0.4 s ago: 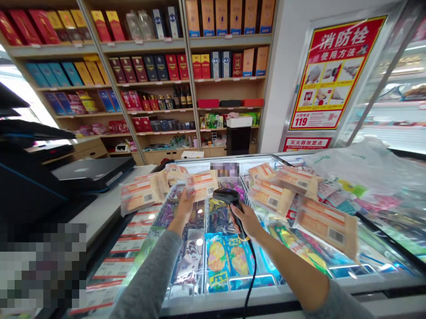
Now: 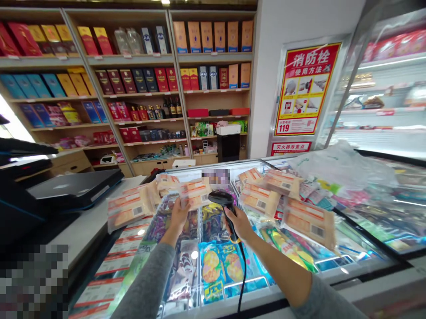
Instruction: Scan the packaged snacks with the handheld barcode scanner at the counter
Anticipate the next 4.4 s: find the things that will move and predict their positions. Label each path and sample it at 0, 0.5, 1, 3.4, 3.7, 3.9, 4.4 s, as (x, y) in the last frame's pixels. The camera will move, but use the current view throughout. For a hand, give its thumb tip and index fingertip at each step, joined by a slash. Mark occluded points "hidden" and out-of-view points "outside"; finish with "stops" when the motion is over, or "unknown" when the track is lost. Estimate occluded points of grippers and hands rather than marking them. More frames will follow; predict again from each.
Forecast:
black handheld barcode scanner: (224, 204) (290, 168) (260, 171) (213, 213) (224, 203) (249, 185) (274, 177)
tan snack packet with orange label: (196, 193) (273, 175) (252, 179) hidden hidden hidden hidden
tan snack packet with orange label: (130, 209) (130, 209) (130, 209) hidden (192, 193) (223, 182) (255, 182)
left hand: (194, 202)/(189, 198) (266, 175)/(264, 170) (230, 181)/(230, 173) unknown
right hand: (225, 207)/(227, 215) (287, 169)/(281, 175) (257, 170)/(256, 180) (213, 217)/(216, 225) (223, 207)/(222, 213) (248, 190)/(241, 192) (272, 179)/(268, 179)

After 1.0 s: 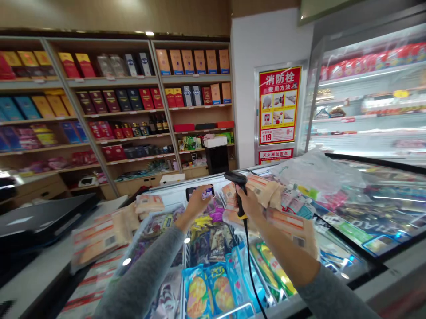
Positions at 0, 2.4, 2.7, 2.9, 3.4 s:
black handheld barcode scanner: (238, 185) (193, 236) (203, 222) (227, 200) (253, 189)
tan snack packet with orange label: (100, 241) hidden (173, 214) (205, 199) (238, 195)
right hand: (234, 184)/(236, 193) (192, 240)/(197, 249) (201, 228)/(202, 234) (225, 206)/(221, 208) (251, 191)/(249, 192)

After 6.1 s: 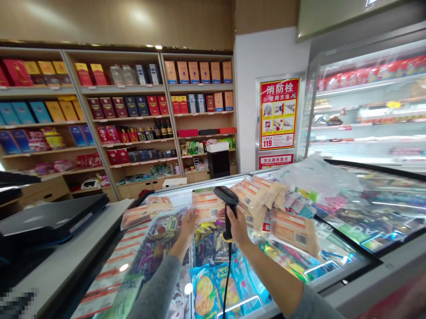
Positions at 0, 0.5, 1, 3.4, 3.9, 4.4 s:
black handheld barcode scanner: (228, 202) (243, 198) (249, 196) (211, 230) (213, 225) (253, 205)
tan snack packet with orange label: (207, 206) (235, 199) (238, 194) hidden hidden hidden
tan snack packet with orange label: (136, 216) (136, 216) (136, 216) (181, 219) (182, 218) (243, 209)
left hand: (198, 209)/(199, 207) (240, 210)/(233, 196) (243, 202)/(238, 190) (176, 223)/(174, 222) (177, 223)/(175, 223) (243, 214)/(240, 204)
right hand: (227, 206)/(222, 210) (243, 202)/(239, 200) (249, 199)/(244, 199) (210, 234)/(214, 243) (212, 231)/(215, 239) (251, 209)/(248, 209)

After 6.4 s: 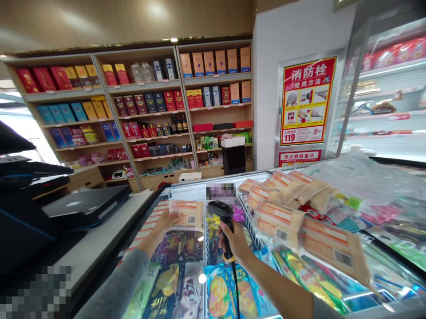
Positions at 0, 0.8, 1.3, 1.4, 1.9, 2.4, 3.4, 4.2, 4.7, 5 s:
black handheld barcode scanner: (223, 216) (211, 238) (222, 227) (236, 220) (274, 213) (277, 211) (212, 231) (230, 223) (289, 208) (289, 210)
tan snack packet with orange label: (186, 214) (180, 221) (203, 219) (208, 219) (260, 214) (258, 220) stops
left hand: (184, 209)/(178, 208) (177, 223)/(173, 216) unknown
right hand: (219, 220)/(221, 225) (210, 245)/(214, 252) (220, 235)/(223, 243) (233, 228)/(232, 235) (270, 220)/(265, 214) (274, 218)/(267, 216) (210, 229)/(211, 241) (229, 224)/(228, 233) (289, 214)/(278, 214) (290, 214)/(280, 215)

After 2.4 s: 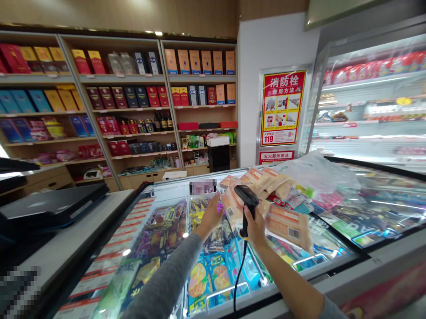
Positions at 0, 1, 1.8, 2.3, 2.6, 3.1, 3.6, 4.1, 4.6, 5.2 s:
black handheld barcode scanner: (248, 201) (191, 222) (207, 213) (256, 198) (257, 199) (206, 206) (187, 225) (188, 226) (189, 226) (139, 231)
tan snack packet with orange label: (232, 206) (232, 206) (232, 206) (232, 206) (232, 211) (174, 207) (160, 214) (161, 214) (160, 213) (100, 231)
left hand: (220, 209)/(221, 195) (154, 226)/(158, 235) (168, 230)/(172, 233) (227, 206)/(224, 199) (225, 218)/(225, 207) (174, 216)/(173, 211) (160, 221)/(158, 220) (159, 221)/(159, 220) (160, 221)/(159, 220) (95, 225)/(89, 229)
right hand: (244, 206)/(240, 206) (189, 219)/(190, 231) (206, 214)/(205, 223) (254, 201)/(248, 203) (256, 202)/(250, 205) (203, 208)/(206, 213) (184, 230)/(189, 239) (186, 232)/(190, 241) (186, 230)/(191, 240) (131, 233)/(141, 243)

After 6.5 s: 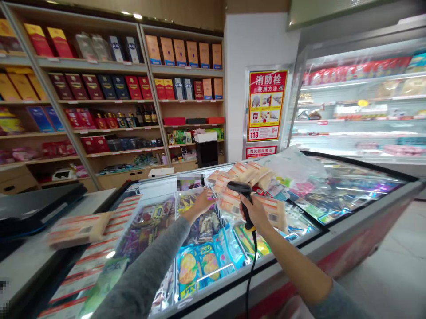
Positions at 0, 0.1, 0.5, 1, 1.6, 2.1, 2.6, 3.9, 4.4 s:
black handheld barcode scanner: (242, 193) (247, 195) (237, 200) (182, 209) (180, 220) (179, 220) (180, 219) (179, 217) (123, 234)
tan snack packet with orange label: (230, 202) (233, 202) (221, 202) (152, 206) (148, 209) (149, 209) (150, 209) (149, 209) (66, 245)
left hand: (218, 200)/(214, 194) (222, 201)/(218, 197) (217, 208)/(214, 203) (150, 215)/(145, 215) (144, 215)/(144, 216) (144, 216)/(144, 215) (144, 215)/(144, 214) (142, 215)/(143, 214) (54, 247)/(56, 247)
right hand: (238, 194)/(243, 204) (244, 195)/(248, 206) (234, 201)/(237, 211) (179, 211)/(185, 221) (177, 224)/(182, 231) (177, 224)/(183, 232) (178, 224)/(183, 231) (174, 220)/(180, 228) (115, 239)/(127, 247)

